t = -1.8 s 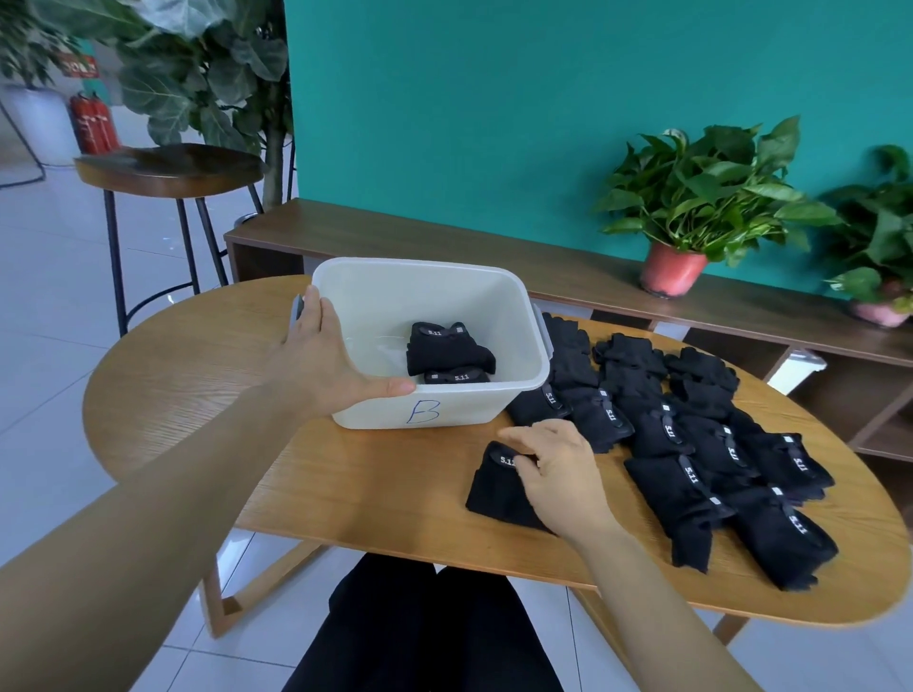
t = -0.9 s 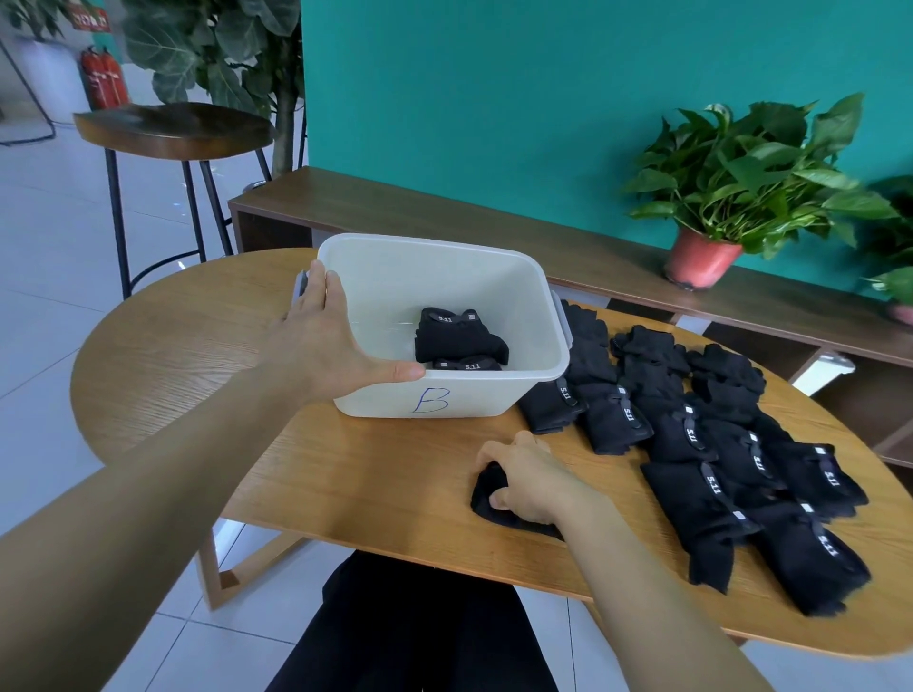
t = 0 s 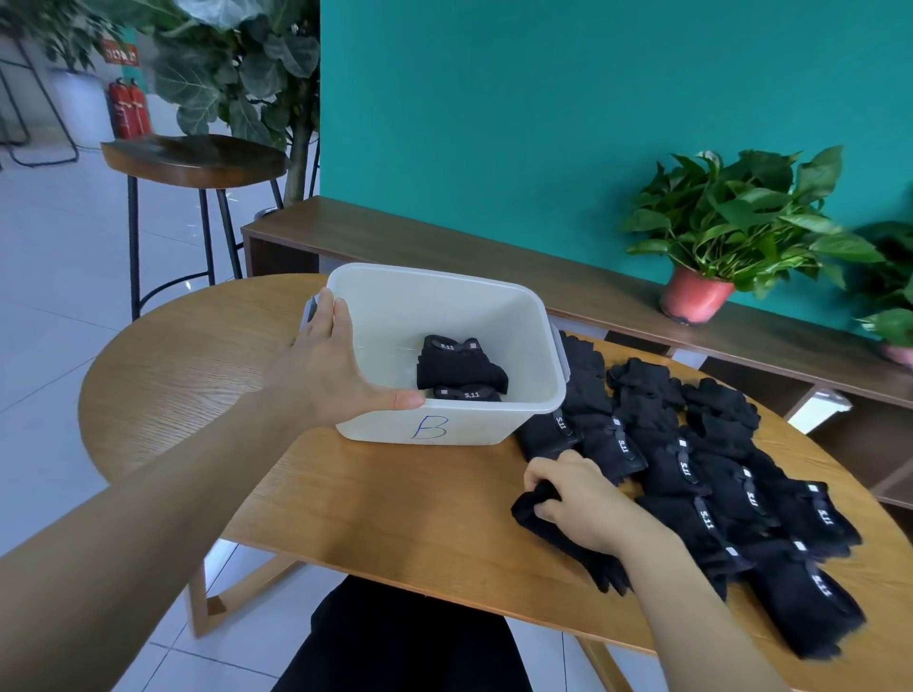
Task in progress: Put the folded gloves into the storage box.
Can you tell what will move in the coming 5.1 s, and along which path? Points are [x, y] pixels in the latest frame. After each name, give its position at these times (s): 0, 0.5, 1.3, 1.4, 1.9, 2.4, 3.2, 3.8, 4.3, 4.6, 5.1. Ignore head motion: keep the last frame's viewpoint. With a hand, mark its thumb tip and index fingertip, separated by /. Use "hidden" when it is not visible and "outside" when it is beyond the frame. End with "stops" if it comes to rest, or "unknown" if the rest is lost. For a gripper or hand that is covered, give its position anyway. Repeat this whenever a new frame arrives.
folded black gloves: [566, 535] [546, 338] [452, 403] [452, 403] [459, 399] [463, 408] [474, 373] stops
folded black gloves: [546, 434] [546, 434] [546, 434] [546, 434] [546, 434] [546, 434] [546, 434] [539, 414] [540, 426] [541, 441] [532, 479]
left hand: [426, 402]/[346, 293] [419, 404]/[345, 295] [416, 406]/[350, 288] [415, 406]/[351, 288] [415, 413]/[350, 292] [416, 422]/[351, 299] [442, 391]/[349, 299] [437, 365]/[351, 295] [439, 372]/[355, 291] [434, 380]/[357, 296] [436, 384]/[359, 298]
right hand: [533, 498]/[526, 495] [519, 322]/[514, 313] [445, 409]/[430, 401] [445, 410]/[426, 398] [473, 395]/[451, 385] [485, 414]/[450, 391] [559, 381]/[547, 366] [532, 439]/[540, 411] [529, 446]/[530, 430] [527, 479]/[531, 465] [556, 528]/[530, 518]

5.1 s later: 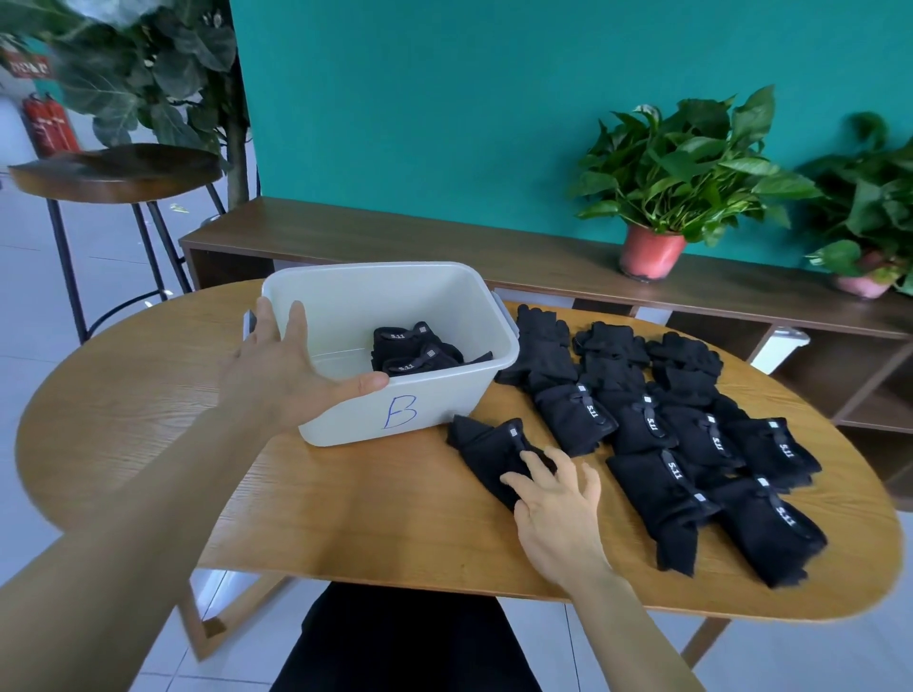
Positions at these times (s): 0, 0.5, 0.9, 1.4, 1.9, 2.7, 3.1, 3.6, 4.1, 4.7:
white plastic storage box marked B: [388, 352] [390, 351] [391, 349] [392, 347] [393, 347] [399, 339] [390, 332] [393, 334] stops
folded black gloves: [501, 457] [484, 463] [480, 468] [478, 479] [517, 498] [442, 316] [416, 344] [419, 360] [412, 344] [414, 353]
left hand: [386, 377]/[299, 299] [385, 381]/[299, 297] [383, 380]/[297, 295] [384, 380]/[299, 294] [386, 380]/[300, 293] [372, 383]/[295, 275] [367, 385]/[293, 269] [374, 381]/[298, 265] [371, 384]/[298, 269] [376, 396]/[300, 277]
right hand: [529, 501]/[505, 494] [503, 455]/[494, 429] [468, 456]/[459, 427] [468, 461]/[471, 439] [497, 469]/[499, 462] [423, 311]/[417, 301] [408, 336]/[395, 327] [420, 355]/[391, 343] [417, 340]/[393, 306] [415, 388]/[398, 345]

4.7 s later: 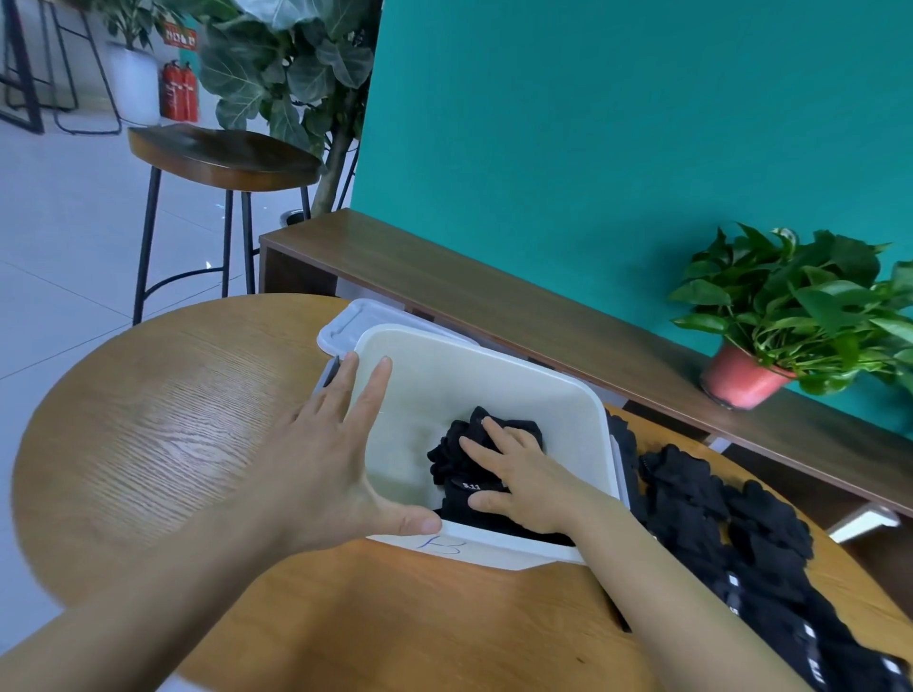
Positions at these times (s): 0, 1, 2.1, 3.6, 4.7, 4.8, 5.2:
white plastic storage box marked B: [478, 449] [468, 452] [457, 455] stops
folded black gloves: [478, 449] [476, 449] [503, 454] hidden hidden hidden hidden
folded black gloves: hidden hidden hidden outside [551, 677] [560, 683] [560, 671]
left hand: [442, 535]/[388, 350] [442, 521]/[369, 355] [442, 455]/[386, 361] outside/[731, 668] [489, 662]/[499, 675] [501, 647]/[509, 652] [526, 641]/[523, 592]
right hand: [469, 494]/[460, 431] [496, 457]/[491, 408] [561, 465]/[568, 437] outside [569, 687]/[564, 612] [597, 677]/[608, 613] [582, 686]/[598, 688]

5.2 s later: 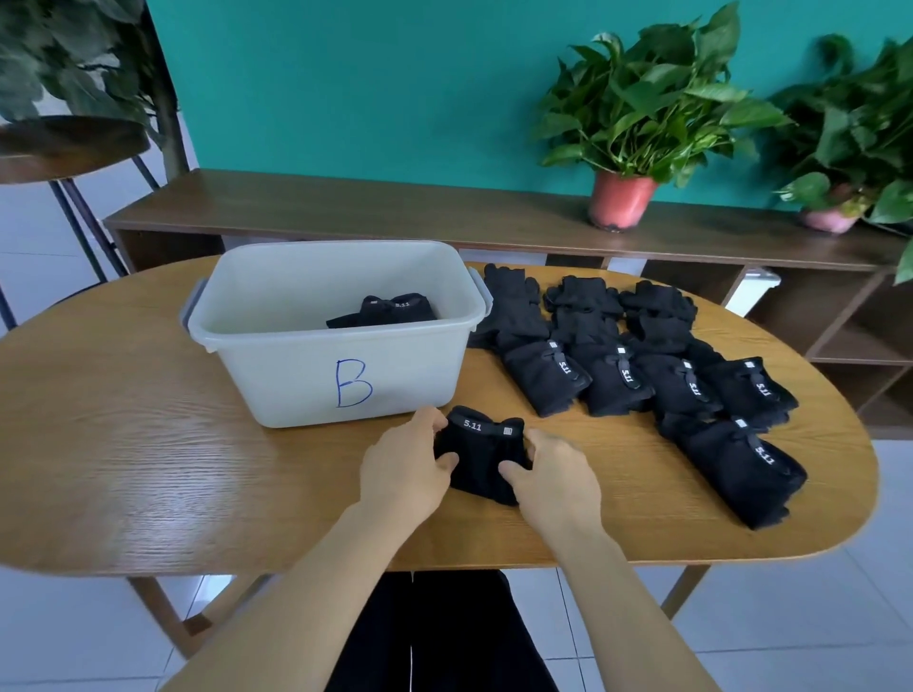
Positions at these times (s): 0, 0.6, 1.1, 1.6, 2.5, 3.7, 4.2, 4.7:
folded black gloves: [482, 455] [494, 450] [430, 254] [367, 282] [392, 315] [402, 313] stops
left hand: [452, 447]/[442, 416] [460, 438]/[452, 408] [397, 245]/[380, 219] [333, 292]/[324, 272] [351, 330]/[343, 301] [436, 307]/[441, 273] [645, 409]/[663, 384] [700, 452]/[716, 419]
right hand: [504, 459]/[517, 456] [518, 456]/[518, 428] [464, 265]/[451, 232] [396, 291]/[383, 271] [424, 312]/[411, 277] [488, 299]/[479, 277] [674, 425]/[669, 399] [748, 481]/[727, 447]

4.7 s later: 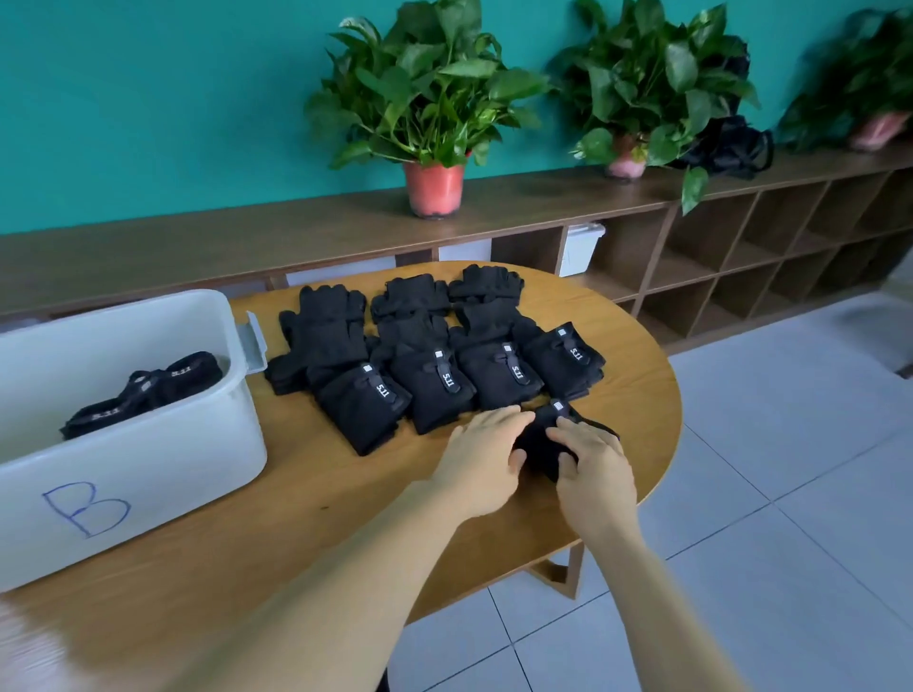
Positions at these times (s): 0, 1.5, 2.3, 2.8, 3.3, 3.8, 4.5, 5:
folded black gloves: [553, 438] [299, 558] [288, 495] [76, 284] [125, 337] [131, 350] [159, 377] [143, 373]
left hand: [520, 442]/[531, 402] [265, 567]/[266, 521] [254, 504]/[246, 459] [42, 313]/[22, 271] [93, 368]/[86, 339] [91, 361]/[94, 343] [133, 383]/[152, 347] [110, 341]/[131, 316]
right hand: [570, 454]/[550, 425] [336, 551]/[353, 535] [349, 478]/[333, 444] [166, 291]/[145, 265] [200, 327]/[189, 321] [213, 323]/[208, 324] [182, 366]/[197, 340] [191, 334]/[190, 321]

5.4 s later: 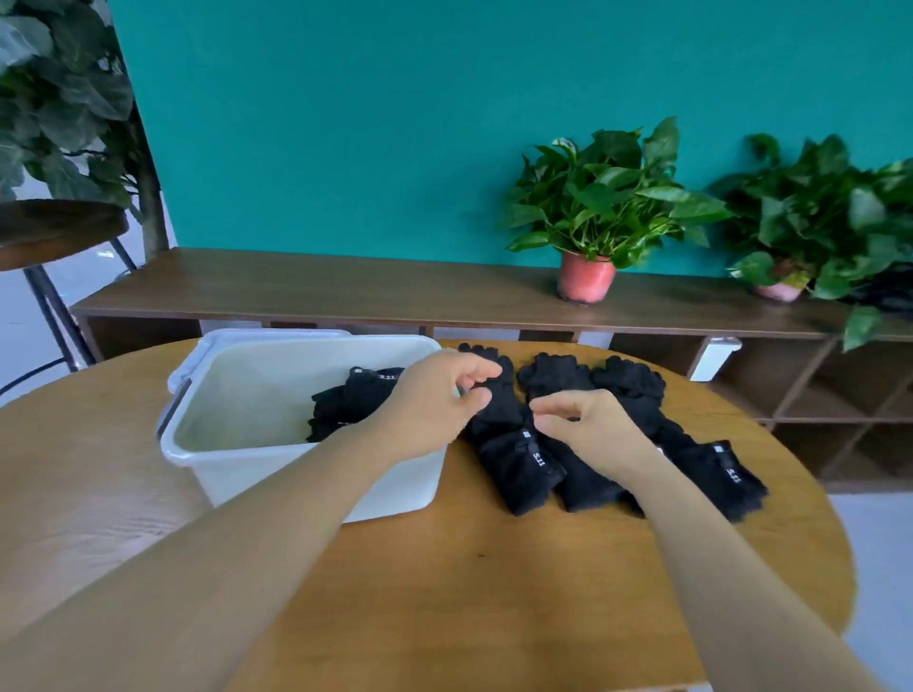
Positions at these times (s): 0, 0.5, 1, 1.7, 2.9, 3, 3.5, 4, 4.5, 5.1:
folded black gloves: [521, 468] [533, 474] [518, 508] [506, 576] [488, 597] [494, 592] [491, 412] [396, 387] [393, 409] [390, 416]
folded black gloves: [585, 478] [586, 464] [565, 474] [514, 505] stops
left hand: [482, 386]/[502, 365] [527, 453]/[547, 424] [516, 487]/[530, 447] [487, 554]/[486, 506] [447, 588]/[453, 550] [448, 580]/[457, 540] [436, 409]/[447, 369] [359, 390]/[362, 364] [366, 419]/[365, 398] [361, 439]/[376, 379]
right hand: [536, 421]/[527, 403] [565, 462]/[570, 427] [549, 479]/[547, 455] [525, 543]/[490, 524] [513, 600]/[515, 560] [517, 595]/[517, 553] [516, 417]/[516, 386] [424, 385]/[420, 358] [420, 388]/[428, 346] [410, 423]/[402, 382]

